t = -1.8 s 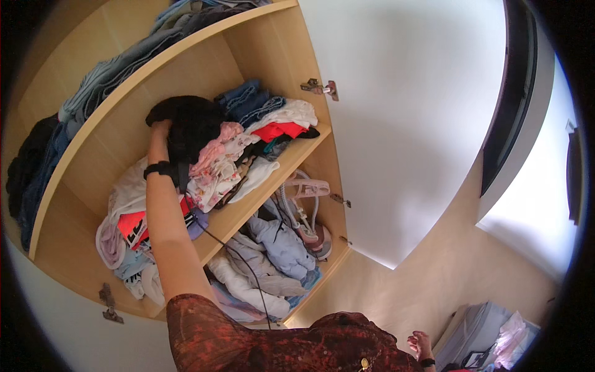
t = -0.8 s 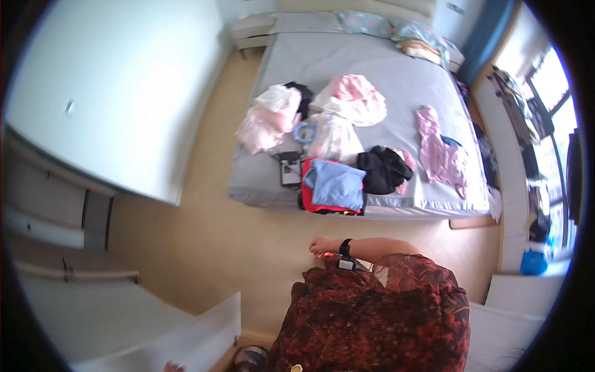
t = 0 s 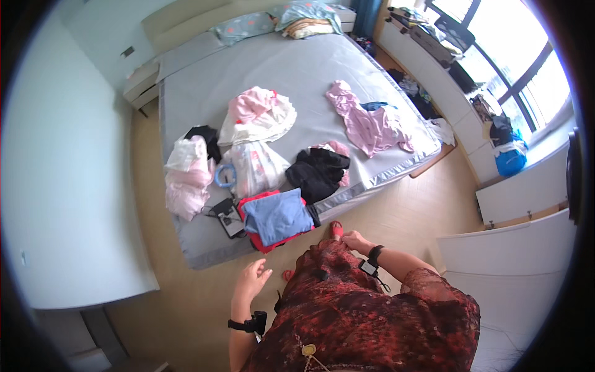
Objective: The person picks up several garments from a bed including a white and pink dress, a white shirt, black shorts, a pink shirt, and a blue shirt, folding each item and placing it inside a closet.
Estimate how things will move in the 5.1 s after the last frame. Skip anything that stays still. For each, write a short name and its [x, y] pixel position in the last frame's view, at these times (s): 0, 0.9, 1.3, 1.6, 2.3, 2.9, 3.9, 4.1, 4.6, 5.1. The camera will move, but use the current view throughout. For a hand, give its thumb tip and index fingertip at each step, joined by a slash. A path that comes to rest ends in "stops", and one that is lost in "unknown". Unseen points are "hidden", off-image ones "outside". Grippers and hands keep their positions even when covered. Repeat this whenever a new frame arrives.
light pink shirt: [370, 125] [372, 121] [369, 100] [371, 97] [342, 141] [339, 133] [240, 70] [197, 91] [210, 185] [211, 266]
left hand: [271, 271]/[263, 260] [336, 203]/[328, 199] [334, 178]/[324, 171] [346, 161]/[340, 154] [345, 227]/[342, 230] [342, 228]/[339, 229] [274, 203]/[256, 193] [242, 219]/[223, 212] [240, 249]/[226, 239] [195, 327]/[197, 326]
right hand: [343, 237]/[340, 242] [357, 153]/[357, 154] [339, 155]/[342, 158] [349, 157]/[346, 162] [310, 146]/[308, 146] [315, 88]/[312, 90] unknown

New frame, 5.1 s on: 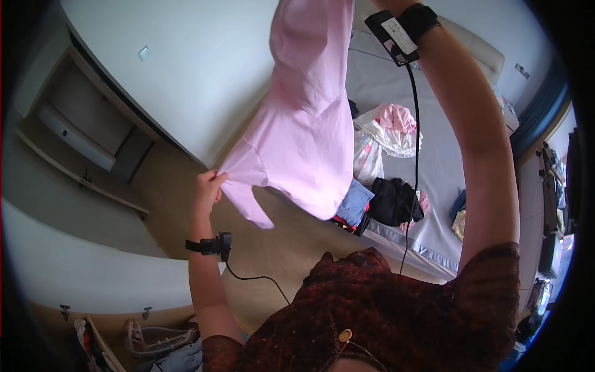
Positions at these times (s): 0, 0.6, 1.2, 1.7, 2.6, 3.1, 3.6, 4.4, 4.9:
light pink shirt: [305, 121] [270, 108] [293, 106] [319, 126] [345, 195] [354, 209] [381, 251] [403, 254] [461, 246]
left hand: [226, 176]/[226, 178] [205, 175]/[200, 171] [272, 171]/[268, 167] [217, 176]/[219, 170] [285, 164]/[285, 158] [335, 223]/[343, 214] [340, 299]/[360, 281] [397, 235]/[399, 225] [428, 228]/[426, 229]
right hand: outside outside outside outside [352, 180]/[332, 176] [348, 218]/[332, 196] [367, 222]/[360, 208] [398, 260]/[397, 240] [452, 249]/[461, 231]

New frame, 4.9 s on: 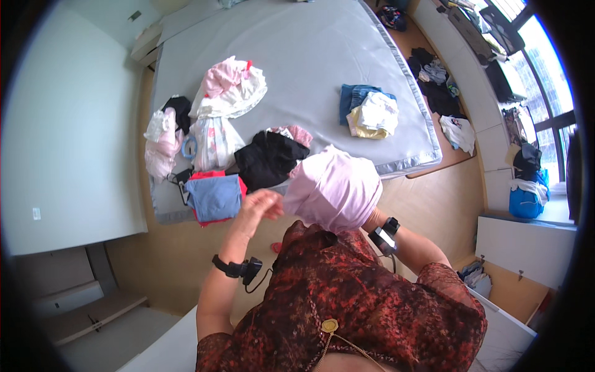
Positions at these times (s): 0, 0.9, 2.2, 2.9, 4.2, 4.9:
light pink shirt: [333, 189] [379, 169] [483, 242] [482, 264] [505, 284] [505, 284]
left hand: [273, 199]/[279, 196] [327, 144]/[343, 150] [478, 183]/[472, 185] [503, 204]/[498, 203] [469, 165]/[464, 165] [443, 175]/[439, 177]
right hand: [322, 201]/[322, 171] [380, 171]/[363, 169] [467, 233]/[464, 232] [467, 258]/[464, 258] [470, 218]/[469, 218] [482, 182]/[479, 183]

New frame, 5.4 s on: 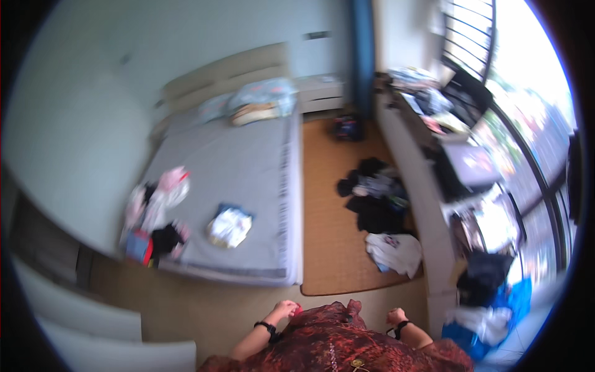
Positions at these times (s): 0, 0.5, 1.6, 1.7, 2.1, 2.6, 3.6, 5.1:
left hand: [295, 304]/[296, 305] [268, 321]/[270, 323] [221, 337]/[225, 339] [219, 337]/[224, 338] [198, 321]/[203, 322] [192, 318]/[197, 320] [191, 310]/[196, 311] [193, 313]/[197, 315]
right hand: [383, 318]/[384, 317] [346, 282]/[344, 282] [266, 284]/[269, 284] [265, 283]/[268, 283] [246, 261]/[246, 258] [229, 265]/[231, 264] [235, 262]/[237, 260] [239, 267]/[239, 264]

